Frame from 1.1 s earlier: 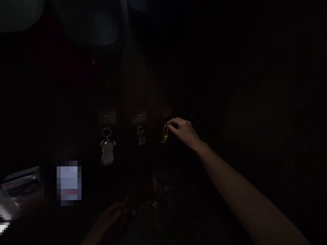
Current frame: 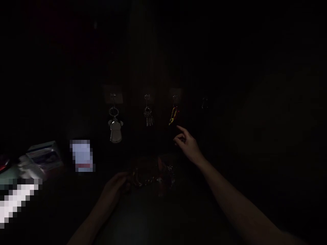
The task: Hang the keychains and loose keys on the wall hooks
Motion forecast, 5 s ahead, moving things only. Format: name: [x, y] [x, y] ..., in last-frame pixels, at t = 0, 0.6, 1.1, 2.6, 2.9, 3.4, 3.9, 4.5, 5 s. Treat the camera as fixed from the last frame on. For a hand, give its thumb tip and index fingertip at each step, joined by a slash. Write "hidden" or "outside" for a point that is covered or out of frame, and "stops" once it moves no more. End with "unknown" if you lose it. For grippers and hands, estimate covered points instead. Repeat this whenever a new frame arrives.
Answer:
beaded red cord keychain: [144, 180] [150, 180] [148, 187] [150, 166] [164, 153] [180, 112] [186, 114] [177, 122] [175, 122]
left hand: [128, 176]/[129, 175] [145, 200]/[147, 180] [141, 196]/[145, 188] [136, 183]/[138, 182] [135, 182]/[138, 180] stops
right hand: [175, 138]/[176, 126] [171, 167]/[167, 159] [154, 190]/[148, 178] [158, 159]/[156, 157] [169, 145]/[166, 144] [183, 106]/[180, 104] [187, 108]/[187, 105] [178, 130]/[178, 126] [176, 146]/[176, 140]

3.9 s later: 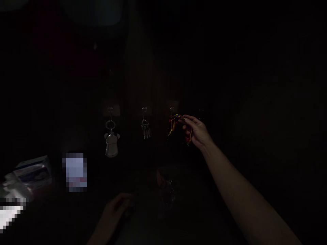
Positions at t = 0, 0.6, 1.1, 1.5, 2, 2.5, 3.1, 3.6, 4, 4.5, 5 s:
beaded red cord keychain: [183, 125] [175, 133] stops
red strap keychain: [160, 178] [160, 178] [160, 178] [160, 178] [158, 180] [162, 186] [178, 186] [185, 173] [190, 167] [194, 158] [184, 136]
left hand: [131, 199]/[134, 198] [131, 198]/[134, 199] [131, 200]/[133, 199] [132, 201]/[134, 200] [135, 205]/[136, 203] [144, 207]/[146, 190] [164, 183]/[164, 186] [187, 173]/[184, 175] [195, 165]/[190, 158] [180, 168]/[176, 164] [162, 186]/[161, 185]
right hand: [184, 120]/[184, 117] [176, 142]/[176, 138] [175, 159]/[174, 152] [167, 180]/[162, 177] [159, 196]/[156, 191] [165, 184]/[164, 187] [191, 179]/[190, 182] [193, 176]/[190, 172] [196, 170]/[191, 168] [203, 157]/[200, 160] [191, 130]/[190, 132]

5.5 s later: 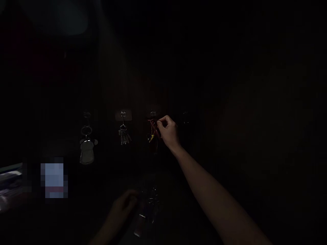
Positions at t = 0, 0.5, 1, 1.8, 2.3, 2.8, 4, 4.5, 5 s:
dark keychain with blue fob: hidden hidden hidden [155, 193] [160, 196] [174, 188] [174, 193] [171, 191] [169, 190]
keys with rectangular tag: [146, 214] [146, 214] [146, 214] [152, 212] [145, 217] [146, 214] [148, 228] [140, 237] [136, 232]
left hand: [137, 196]/[141, 197] [137, 198]/[141, 197] [136, 198]/[139, 197] [147, 225]/[154, 205] [141, 210]/[144, 212] [136, 207]/[146, 199] [148, 230]/[152, 230] [143, 216]/[149, 217] [140, 213]/[144, 214]
right hand: [159, 122]/[158, 123] [156, 137]/[156, 136] [158, 147]/[160, 142] [160, 188]/[152, 181] [161, 194]/[158, 196] [176, 186]/[175, 188] [175, 190]/[172, 190] [171, 194]/[169, 195] [171, 185]/[169, 186]

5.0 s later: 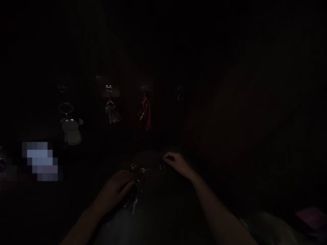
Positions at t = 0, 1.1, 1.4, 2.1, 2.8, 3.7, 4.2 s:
dark keychain with blue fob: [162, 163] [177, 135] [184, 117] [176, 111] [178, 105] stops
left hand: [134, 184]/[138, 184] [132, 181]/[138, 181] [133, 181]/[137, 182] [132, 180]/[137, 181] [131, 180]/[135, 182] [123, 175]/[131, 164] [119, 174]/[126, 164]
right hand: [164, 159]/[162, 161] [175, 128]/[175, 127] [184, 106]/[185, 106] [178, 105]/[179, 107] [172, 131]/[173, 128] [150, 181]/[143, 178] [146, 187]/[140, 183]

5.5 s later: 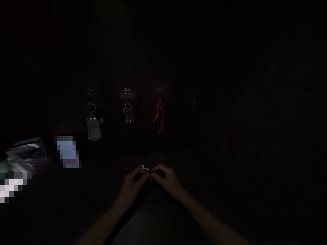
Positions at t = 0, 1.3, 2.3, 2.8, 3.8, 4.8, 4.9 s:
keys with rectangular tag: [151, 175] [199, 115] [191, 123] stops
blue key fob on ring: [121, 211] [121, 211] [121, 211] [121, 211] [150, 184] [146, 174] [147, 174]
left hand: [149, 173]/[149, 178] [139, 172]/[142, 169] [133, 169]/[135, 162] [122, 167]/[127, 159] [130, 169]/[135, 166] [145, 177]/[147, 176] [146, 179]/[148, 177]
right hand: [151, 173]/[153, 175] [197, 107]/[197, 110] [188, 134]/[188, 136] [165, 158]/[164, 158] [152, 186]/[148, 184] [149, 176]/[147, 175] [149, 176]/[149, 178]

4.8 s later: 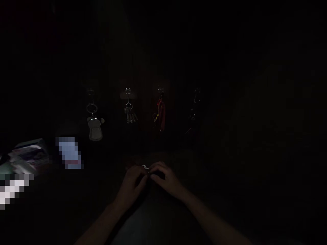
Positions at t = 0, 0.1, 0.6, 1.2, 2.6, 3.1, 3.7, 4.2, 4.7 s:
blue key fob on ring: [148, 174] [149, 173] [179, 148] [203, 118] [193, 113] stops
silver key with red charm: [143, 166] [143, 166] [143, 166] [143, 166] [143, 166] [143, 166] [144, 168] [147, 172] [149, 175]
left hand: [147, 177]/[149, 176] [148, 178]/[150, 177] [139, 171]/[142, 168] [141, 173]/[144, 172] [132, 168]/[135, 162] [123, 169]/[130, 163] [132, 170]/[137, 163] [142, 178]/[145, 177] [144, 180]/[148, 177]
right hand: [151, 176]/[149, 175] [151, 175]/[151, 178] [179, 145]/[178, 148] [205, 109]/[204, 112] [178, 144]/[178, 142] [155, 174]/[149, 169] [152, 181]/[147, 178] [161, 169]/[159, 170] [158, 175]/[155, 174]

